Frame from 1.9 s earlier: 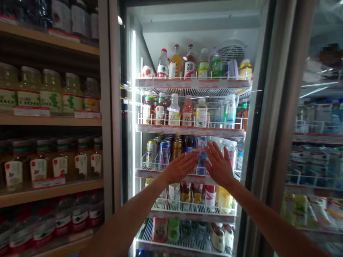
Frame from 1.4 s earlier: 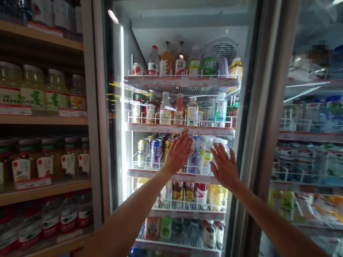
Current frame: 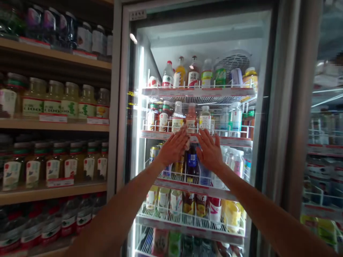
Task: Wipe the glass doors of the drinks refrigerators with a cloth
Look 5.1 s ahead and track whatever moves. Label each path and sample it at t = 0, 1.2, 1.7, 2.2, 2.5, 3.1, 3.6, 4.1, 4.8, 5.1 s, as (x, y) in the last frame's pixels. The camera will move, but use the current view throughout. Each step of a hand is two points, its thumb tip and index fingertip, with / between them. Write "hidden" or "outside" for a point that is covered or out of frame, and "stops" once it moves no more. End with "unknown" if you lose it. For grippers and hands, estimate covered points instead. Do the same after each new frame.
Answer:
small beige cloth: (185, 139) (134, 101) (149, 97) (145, 93) (163, 94) (195, 112) (176, 97) (182, 123) (173, 133) (171, 137)
left hand: (183, 144)/(188, 133) (149, 113)/(147, 103) (153, 107)/(153, 97) (161, 106)/(162, 96) (170, 107)/(173, 96) (190, 118)/(196, 109) (189, 116)/(192, 104) (176, 128)/(181, 117) (168, 142)/(173, 132) (165, 143)/(168, 133)
right hand: (197, 147)/(196, 132) (191, 125)/(192, 110) (193, 122)/(194, 111) (205, 118)/(206, 107) (224, 115)/(228, 104) (226, 115)/(228, 105) (227, 115)/(228, 104) (224, 116)/(227, 104) (199, 136)/(198, 123) (199, 136)/(198, 123)

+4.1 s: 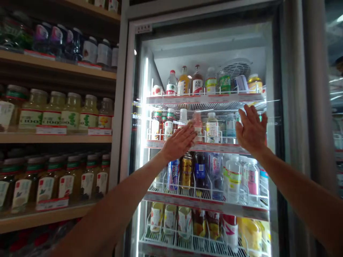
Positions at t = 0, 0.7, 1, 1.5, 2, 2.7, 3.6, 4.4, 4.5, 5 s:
small beige cloth: (192, 131) (183, 142) (180, 146) (144, 136) (178, 150) (189, 146) (161, 144) (174, 155) (178, 149) (162, 143)
left hand: (185, 136)/(191, 124) (177, 152)/(183, 141) (174, 153)/(178, 142) (161, 155)/(162, 142) (173, 160)/(178, 148) (182, 151)/(187, 140) (166, 159)/(168, 147) (175, 170)/(178, 156) (183, 163)/(180, 146) (163, 167)/(155, 148)
right hand: (237, 121)/(238, 109) (210, 144)/(209, 130) (211, 144)/(209, 130) (211, 144)/(210, 130) (212, 145)/(210, 131) (212, 145)/(210, 131) (213, 145)/(210, 132) (213, 146)/(211, 133) (207, 147)/(203, 133) (168, 152)/(163, 141)

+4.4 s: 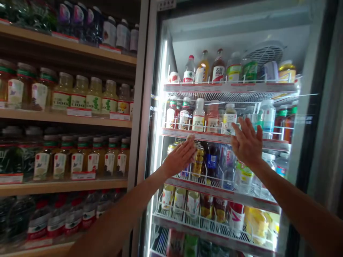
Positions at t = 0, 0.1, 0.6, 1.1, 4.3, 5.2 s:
small beige cloth: (191, 143) (196, 138) (180, 131) (197, 129) (239, 123) (273, 118)
left hand: (191, 157)/(196, 144) (200, 151)/(199, 134) (179, 154)/(174, 135) (179, 153)/(175, 135) (184, 148)/(178, 129) (182, 137)/(175, 119)
right hand: (233, 137)/(232, 124) (227, 137)/(225, 123) (186, 139)/(181, 129) (204, 136)/(198, 124) (225, 131)/(233, 115) (266, 122)/(271, 106)

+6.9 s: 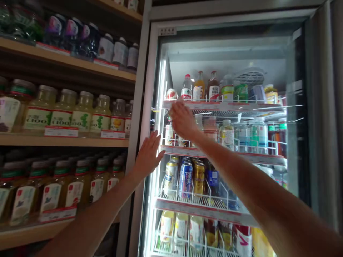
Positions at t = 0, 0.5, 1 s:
small beige cloth: (173, 113) (157, 158) (191, 163)
left hand: (163, 150)/(161, 135) (150, 155)/(149, 139) (170, 174)/(171, 158)
right hand: (176, 120)/(171, 111) (161, 165)/(153, 160) (188, 180)/(185, 166)

